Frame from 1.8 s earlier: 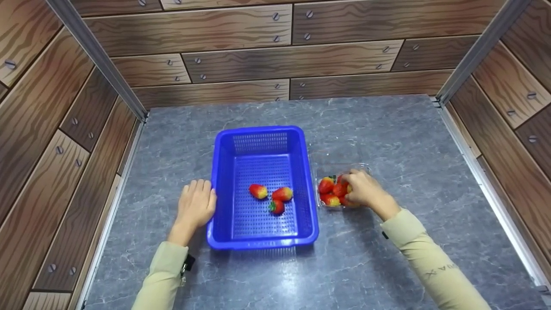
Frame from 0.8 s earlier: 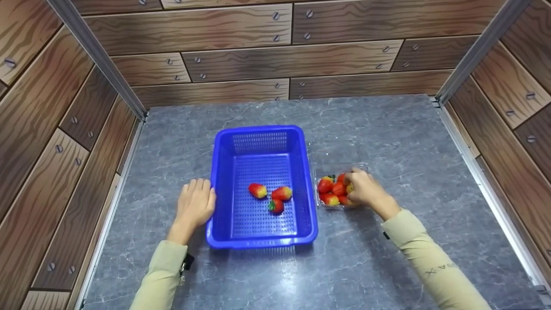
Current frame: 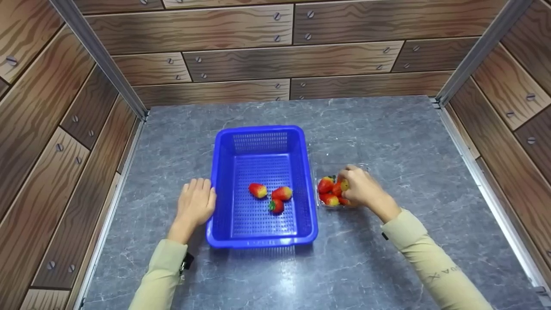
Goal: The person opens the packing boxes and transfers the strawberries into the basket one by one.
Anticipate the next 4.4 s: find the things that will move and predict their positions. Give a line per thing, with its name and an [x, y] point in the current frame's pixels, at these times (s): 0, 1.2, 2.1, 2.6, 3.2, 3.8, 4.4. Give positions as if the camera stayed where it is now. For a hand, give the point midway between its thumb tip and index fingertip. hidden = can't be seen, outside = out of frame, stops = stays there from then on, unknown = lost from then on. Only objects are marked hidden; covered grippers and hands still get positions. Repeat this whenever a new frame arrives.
red and yellow strawberry: [344, 184] [297, 181] [248, 205] [244, 211] [243, 212] [242, 223] [242, 223]
right hand: [349, 191] [301, 184] [257, 208] [256, 215] [253, 215] [255, 217] [257, 197]

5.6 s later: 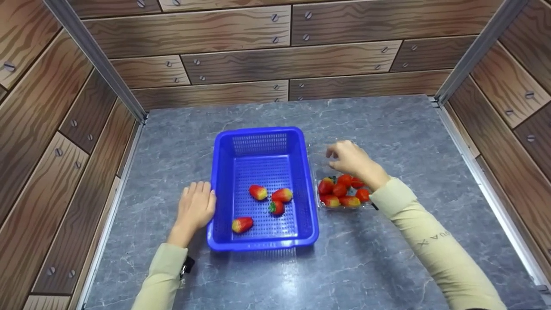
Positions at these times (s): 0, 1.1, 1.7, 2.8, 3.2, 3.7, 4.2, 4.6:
small red strawberry: [344, 181] [344, 181] [343, 182] [347, 176] [346, 168] [322, 163] [293, 173] [269, 200]
right hand: [335, 165] [352, 188] [351, 191] [350, 183] [348, 175] [325, 171] [298, 181] [277, 207]

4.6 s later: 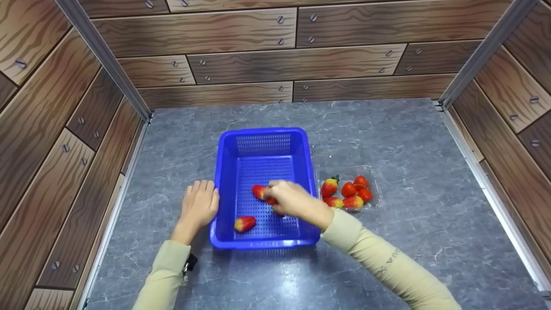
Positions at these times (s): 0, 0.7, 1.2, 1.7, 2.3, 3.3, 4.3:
small red strawberry: [272, 200] [270, 228] [270, 227] [270, 230] stops
right hand: [279, 207] [280, 231] [282, 231] [279, 231] [278, 212] [335, 177] [337, 192]

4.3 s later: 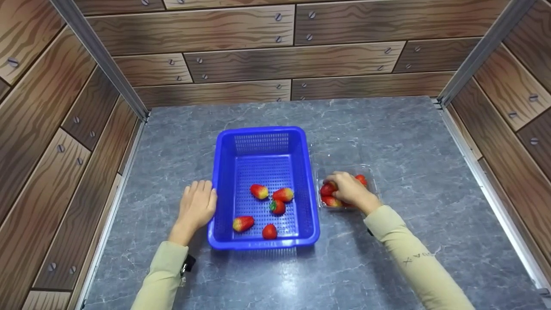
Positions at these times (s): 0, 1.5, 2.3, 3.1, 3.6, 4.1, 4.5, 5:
red and yellow strawberry with green leaves: [329, 187] [311, 156] [281, 172] [276, 179] stops
right hand: [336, 191] [319, 161] [291, 176] [286, 183] stops

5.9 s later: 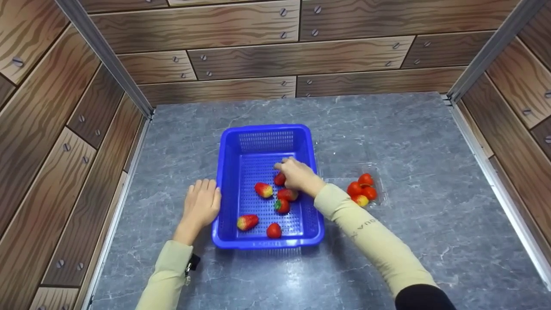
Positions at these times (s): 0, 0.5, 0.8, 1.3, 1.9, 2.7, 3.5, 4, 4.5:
small red strawberry: [365, 180] [365, 180] [365, 180] [365, 180] [365, 180] [364, 182] [363, 184] [366, 178] [360, 169]
right hand: [289, 178] [292, 165] [304, 155] [341, 163] [368, 182] [371, 190] [368, 189] [371, 184] [367, 175]

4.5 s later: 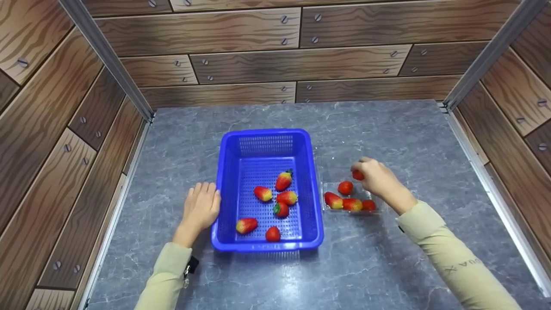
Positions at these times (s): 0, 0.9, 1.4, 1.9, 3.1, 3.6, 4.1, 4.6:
small red strawberry: [358, 174] [328, 159] [301, 160] [275, 162] [266, 178] stops
right hand: [365, 180] [335, 163] [309, 165] [287, 170] [272, 182] [269, 179] [267, 169] [292, 157]

